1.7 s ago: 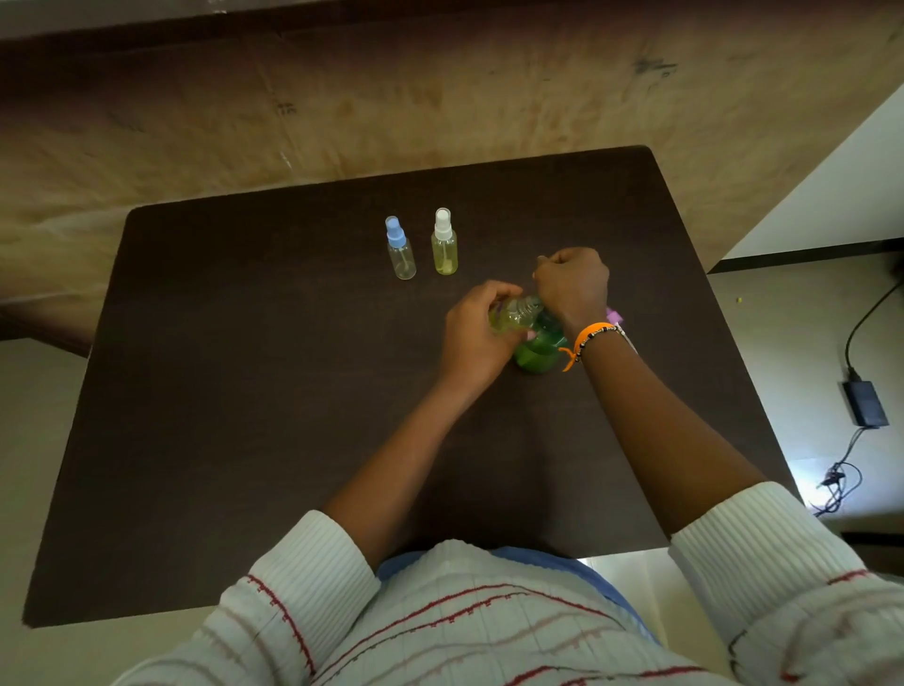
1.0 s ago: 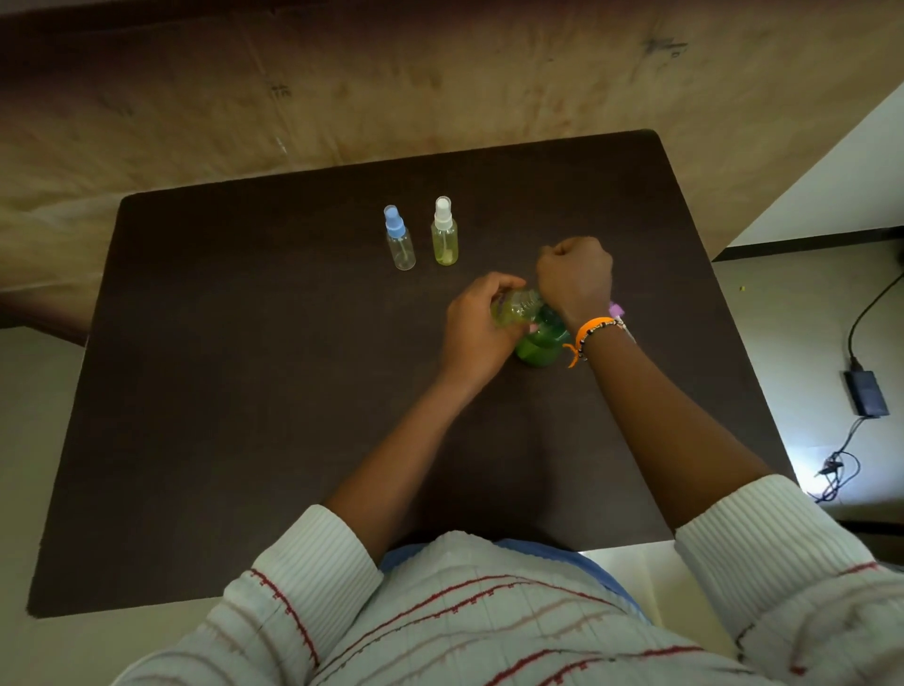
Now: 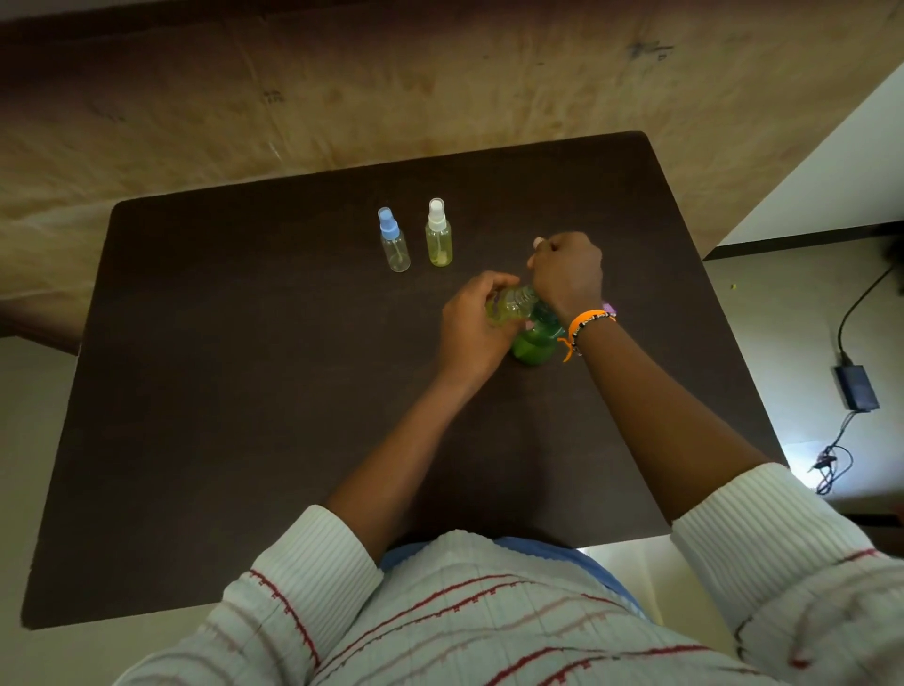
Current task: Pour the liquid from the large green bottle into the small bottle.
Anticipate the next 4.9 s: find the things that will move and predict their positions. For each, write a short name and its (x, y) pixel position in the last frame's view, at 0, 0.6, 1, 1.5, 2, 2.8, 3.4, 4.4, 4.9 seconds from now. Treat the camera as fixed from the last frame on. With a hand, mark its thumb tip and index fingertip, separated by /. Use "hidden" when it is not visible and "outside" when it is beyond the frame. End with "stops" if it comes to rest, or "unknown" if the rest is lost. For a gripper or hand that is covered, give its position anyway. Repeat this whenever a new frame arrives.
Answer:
right hand: (541, 238)/(533, 263) (542, 231)/(531, 265) (545, 231)/(537, 264) (544, 236)/(540, 265) (544, 235)/(535, 267) (522, 222)/(515, 282) (527, 233)/(527, 275) (523, 230)/(531, 268) (526, 228)/(531, 268)

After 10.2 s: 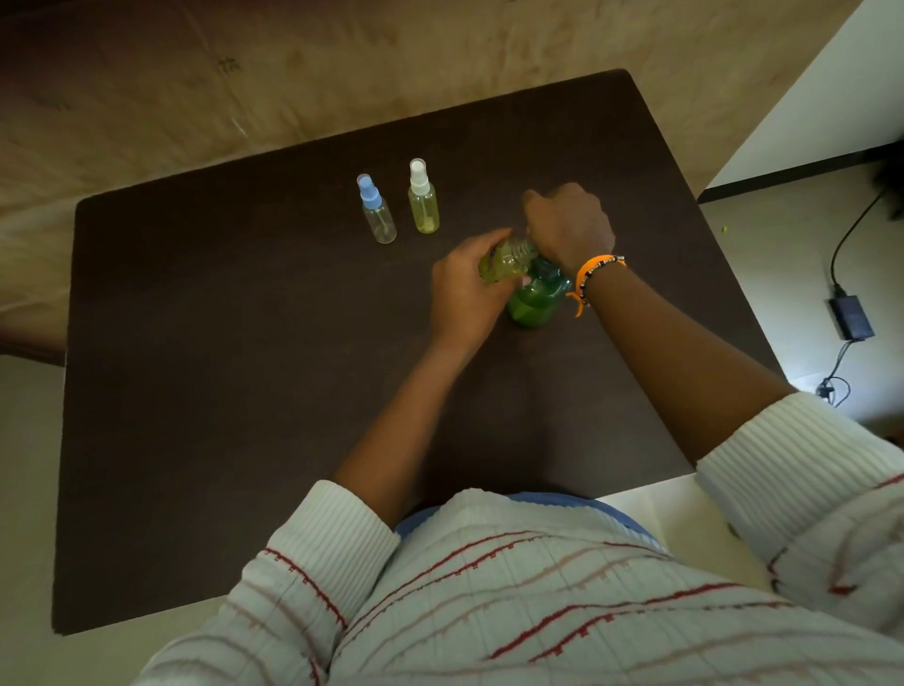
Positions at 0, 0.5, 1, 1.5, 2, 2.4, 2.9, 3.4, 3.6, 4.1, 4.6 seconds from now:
right hand: (528, 193)/(537, 213) (529, 199)/(541, 219) (528, 201)/(530, 221) (525, 210)/(523, 228) (533, 204)/(538, 217) (530, 202)/(531, 223) (538, 197)/(539, 225) (537, 193)/(540, 218) (529, 204)/(525, 221) (521, 201)/(523, 225) (527, 202)/(538, 217)

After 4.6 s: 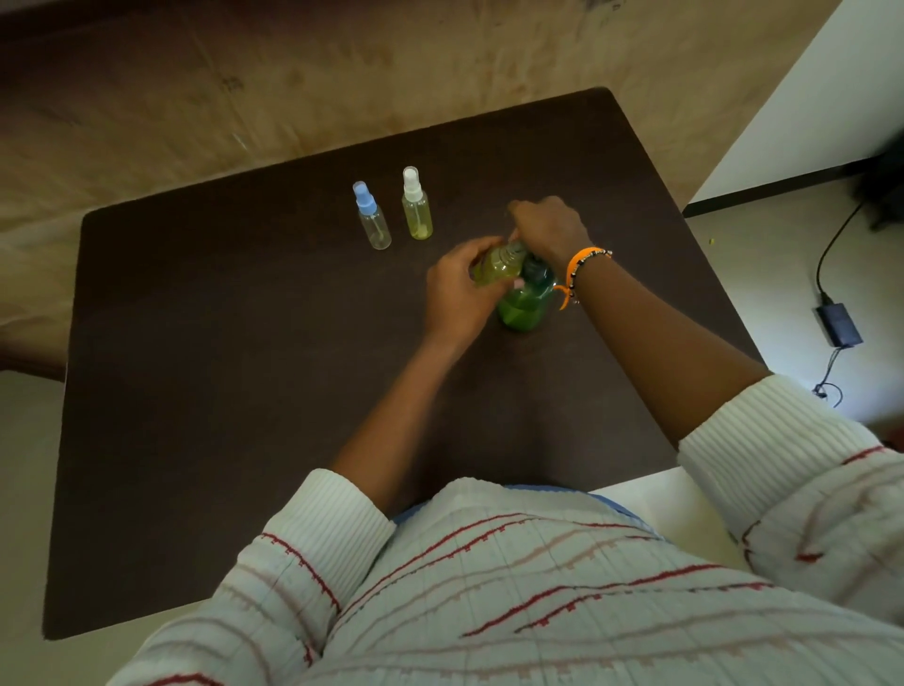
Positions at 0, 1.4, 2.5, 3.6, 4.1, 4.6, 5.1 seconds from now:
right hand: (514, 205)/(525, 220) (511, 201)/(526, 217) (513, 208)/(512, 228) (505, 205)/(512, 224) (506, 205)/(508, 229) (502, 197)/(513, 221) (487, 193)/(503, 232)

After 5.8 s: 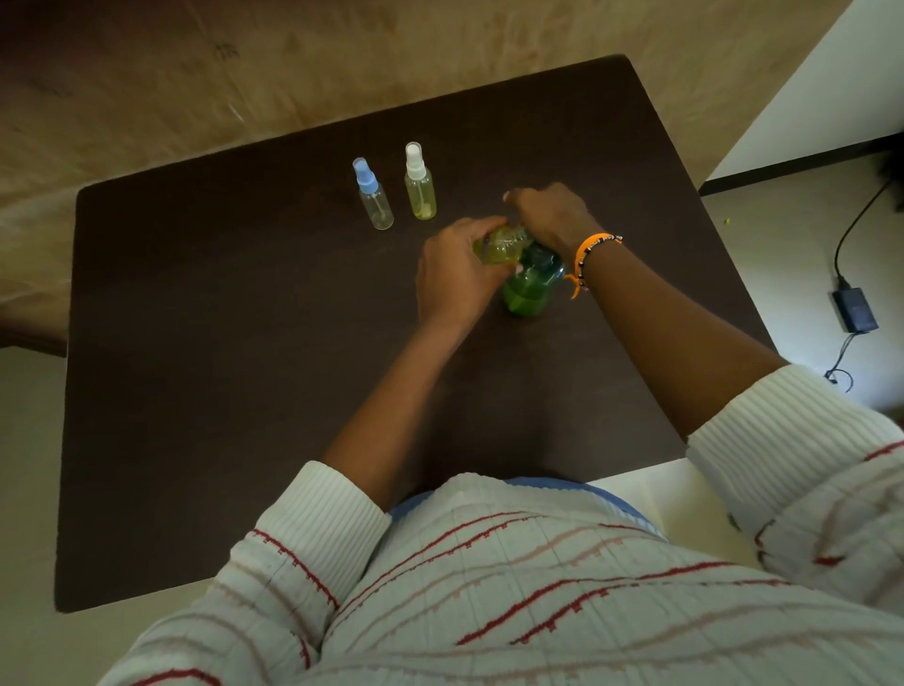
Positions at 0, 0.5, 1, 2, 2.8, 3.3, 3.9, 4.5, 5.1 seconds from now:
left hand: (521, 268)/(507, 220) (519, 266)/(504, 218) (518, 266)/(504, 215) (518, 266)/(498, 218) (515, 270)/(498, 222) (511, 269)/(495, 219) (516, 269)/(499, 228) (514, 270)/(493, 234) (514, 271)/(494, 233)
right hand: (499, 188)/(518, 212) (490, 190)/(516, 209) (481, 194)/(496, 222) (488, 190)/(502, 210) (497, 194)/(523, 210) (510, 193)/(525, 208) (518, 198)/(525, 209) (511, 196)/(510, 215) (514, 188)/(515, 210)

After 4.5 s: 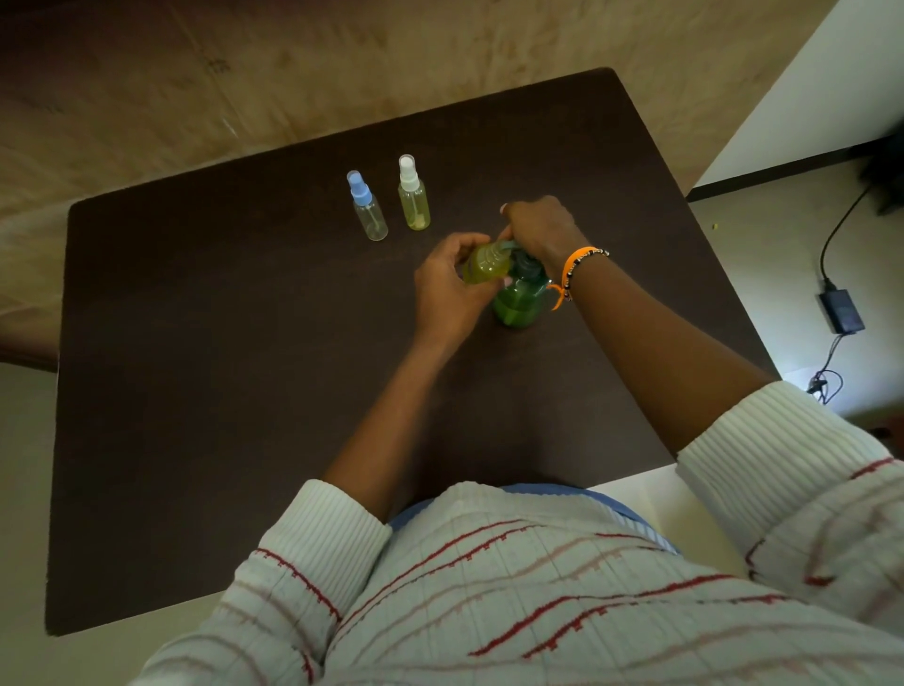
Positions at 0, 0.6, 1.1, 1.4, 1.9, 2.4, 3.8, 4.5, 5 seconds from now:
right hand: (504, 207)/(503, 225) (507, 199)/(509, 219) (502, 200)/(505, 219) (502, 195)/(506, 222) (498, 198)/(504, 225) (486, 187)/(505, 222) (504, 195)/(509, 217) (502, 188)/(500, 228) (504, 197)/(509, 220)

